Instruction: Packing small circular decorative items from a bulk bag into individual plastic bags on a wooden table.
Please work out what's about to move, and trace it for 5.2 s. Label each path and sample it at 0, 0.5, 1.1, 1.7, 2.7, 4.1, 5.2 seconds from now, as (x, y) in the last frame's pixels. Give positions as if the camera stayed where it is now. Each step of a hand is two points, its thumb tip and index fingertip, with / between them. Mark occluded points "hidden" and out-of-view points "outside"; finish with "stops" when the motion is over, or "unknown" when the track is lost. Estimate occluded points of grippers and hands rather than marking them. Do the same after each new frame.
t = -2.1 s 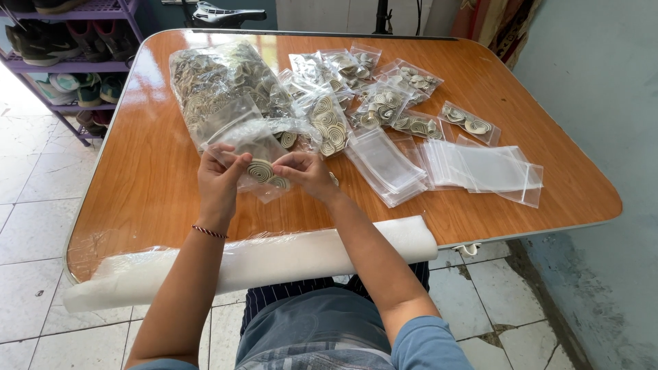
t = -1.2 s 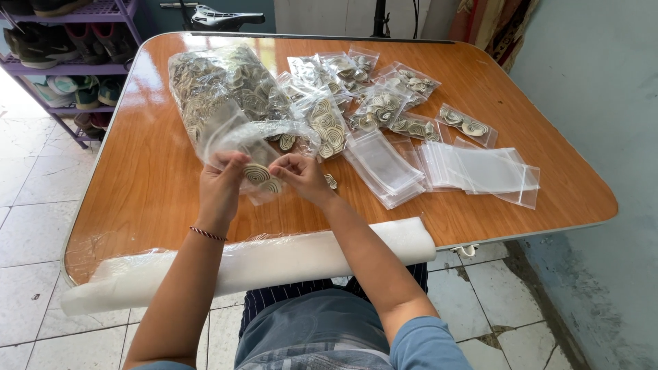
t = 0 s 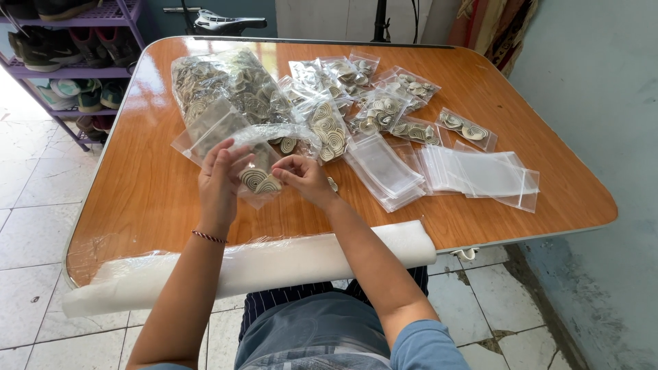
small clear plastic bag with spiral pieces: (230, 152) (263, 197) (259, 199) (257, 197) (265, 175) (234, 146) (217, 136)
left hand: (223, 150)/(232, 140) (270, 178)/(268, 172) (260, 172)/(258, 173) (263, 172)/(258, 171) (240, 178)/(223, 154) (229, 155)/(220, 156) (208, 146)/(204, 155)
right hand: (272, 172)/(272, 166) (271, 170)/(284, 134) (279, 164)/(276, 158) (280, 169)/(284, 166) (307, 142)/(303, 158) (287, 157)/(277, 142) (254, 188)/(264, 165)

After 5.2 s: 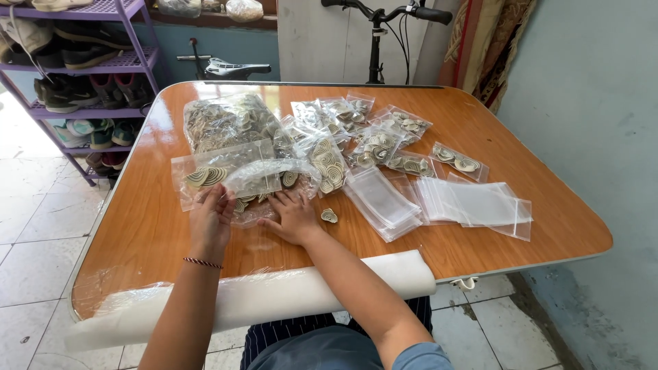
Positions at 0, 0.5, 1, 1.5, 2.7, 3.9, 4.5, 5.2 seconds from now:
small clear plastic bag with spiral pieces: (226, 173) (226, 173) (244, 176) (242, 175) (243, 180) (248, 183) stops
round spiral-patterned piece: hidden (298, 192) (293, 179) (297, 177) (280, 186) (281, 190) (272, 191) (271, 191)
left hand: (218, 182)/(213, 190) (218, 183)/(216, 188) (230, 186)/(229, 187) (229, 187)/(227, 185) (232, 189)/(233, 185) (243, 192)/(246, 185) (236, 190)/(237, 197) (243, 193)/(250, 184)
right hand: (259, 221)/(269, 199) (291, 192)/(294, 185) (301, 180)/(306, 171) (307, 178)/(309, 168) (286, 192)/(289, 177) (293, 192)/(296, 187) (284, 196)/(286, 190) (288, 198)/(288, 189)

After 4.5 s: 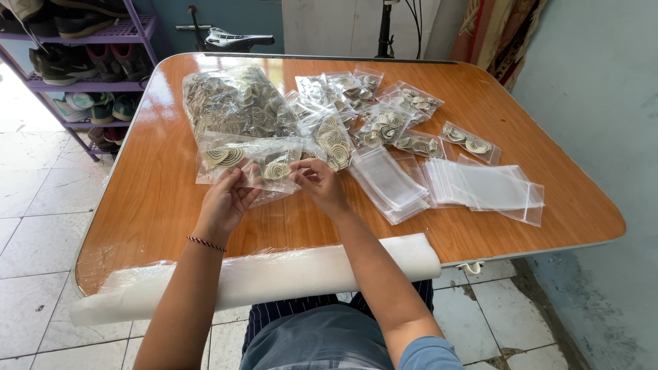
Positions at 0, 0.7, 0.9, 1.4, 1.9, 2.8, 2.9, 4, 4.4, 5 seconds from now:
left hand: (239, 168)/(239, 176) (246, 172)/(253, 163) (247, 173)/(253, 166) (249, 173)/(253, 167) (252, 176)/(259, 164) (264, 174)/(262, 172) (264, 175)/(263, 172) (253, 169)/(257, 173) (245, 168)/(240, 176) (247, 171)/(244, 172)
right hand: (288, 176)/(291, 169) (293, 178)/(292, 169) (295, 176)/(284, 170) (284, 188)/(288, 152) (286, 187)/(283, 169) (284, 177)/(289, 165) (284, 177)/(289, 165) (285, 176)/(294, 169) (286, 175)/(292, 172) (288, 175)/(285, 167)

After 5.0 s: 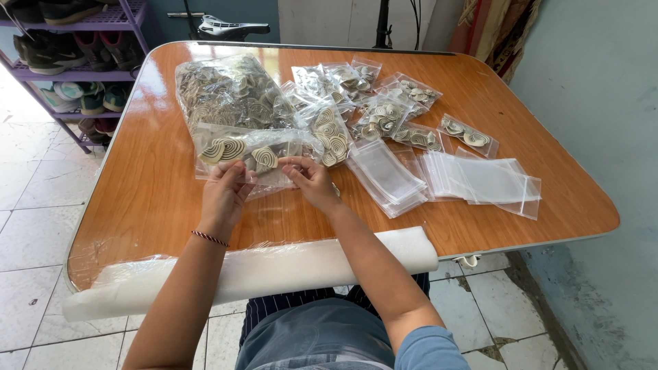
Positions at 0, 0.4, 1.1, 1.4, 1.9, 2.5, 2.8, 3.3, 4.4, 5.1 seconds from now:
round spiral-patterned piece: (264, 157) (263, 154) (271, 168) (275, 169) (265, 170) (266, 173) (264, 170) (264, 169) (259, 174) hidden
left hand: (242, 163)/(239, 164) (247, 165)/(244, 162) (253, 165)/(248, 167) (251, 163)/(249, 166) (248, 165)/(243, 172) (255, 166)/(253, 168) (257, 168)/(251, 163) (257, 167)/(253, 162) (261, 170)/(257, 166) (257, 168)/(255, 168)
right hand: (283, 168)/(280, 159) (281, 179)/(280, 153) (288, 183)/(279, 155) (280, 178)/(283, 158) (277, 173)/(280, 170) (283, 174)/(274, 162) (279, 173)/(286, 160) (278, 173)/(278, 159) (280, 178)/(271, 169) (274, 174)/(282, 149)

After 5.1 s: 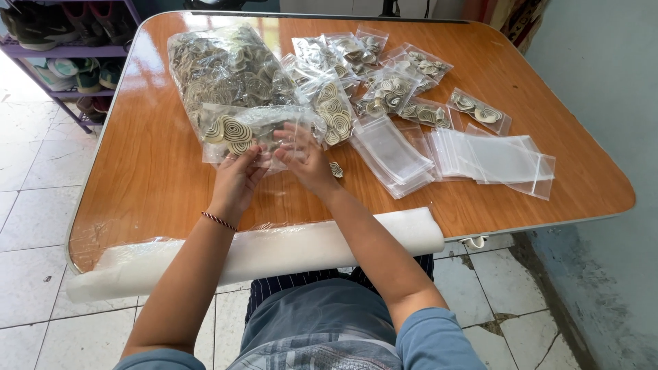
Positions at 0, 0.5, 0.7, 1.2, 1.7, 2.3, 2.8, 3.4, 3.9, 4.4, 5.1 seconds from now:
small clear plastic bag with spiral pieces: (257, 137) (241, 127) (264, 132) (283, 135) (295, 134) (298, 141) (303, 136) (302, 134) (289, 141) (284, 142) (270, 143)
left hand: (256, 146)/(254, 147) (229, 138)/(244, 137) (259, 143)/(267, 144) (273, 150)/(266, 153) (280, 162)/(267, 151) (297, 175)/(285, 160) (291, 173)/(284, 159) (285, 168)/(283, 155) (253, 150)/(259, 137) (253, 149)/(256, 138) (235, 143)/(231, 132)
right hand: (274, 153)/(282, 126) (273, 156)/(287, 132) (282, 144)/(280, 145) (285, 142)/(282, 127) (290, 143)/(288, 138) (286, 146)/(289, 144) (309, 132)/(290, 126) (294, 141)/(287, 136) (318, 126)/(334, 104) (317, 126)/(322, 121) (308, 132)/(307, 126)

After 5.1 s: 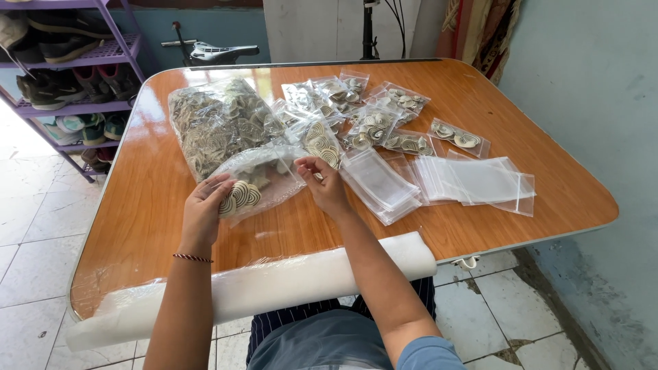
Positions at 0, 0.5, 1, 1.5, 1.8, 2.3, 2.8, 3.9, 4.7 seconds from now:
small clear plastic bag with spiral pieces: (263, 182) (259, 187) (263, 188) (262, 185) (262, 188) (261, 189) (262, 189) (255, 200) (256, 196)
left hand: (232, 184)/(228, 175) (231, 182)/(225, 174) (236, 184)/(234, 178) (233, 180)/(231, 176) (234, 182)/(232, 178) (231, 180)/(228, 177) (231, 181)/(227, 176) (226, 182)/(221, 179) (221, 181)/(207, 171)
right hand: (298, 169)/(297, 164) (289, 177)/(293, 175) (289, 177)/(293, 172) (293, 170)/(299, 169) (294, 175)/(298, 173) (293, 177)/(294, 177) (293, 176)/(296, 176) (288, 191)/(286, 183) (284, 194)/(285, 187)

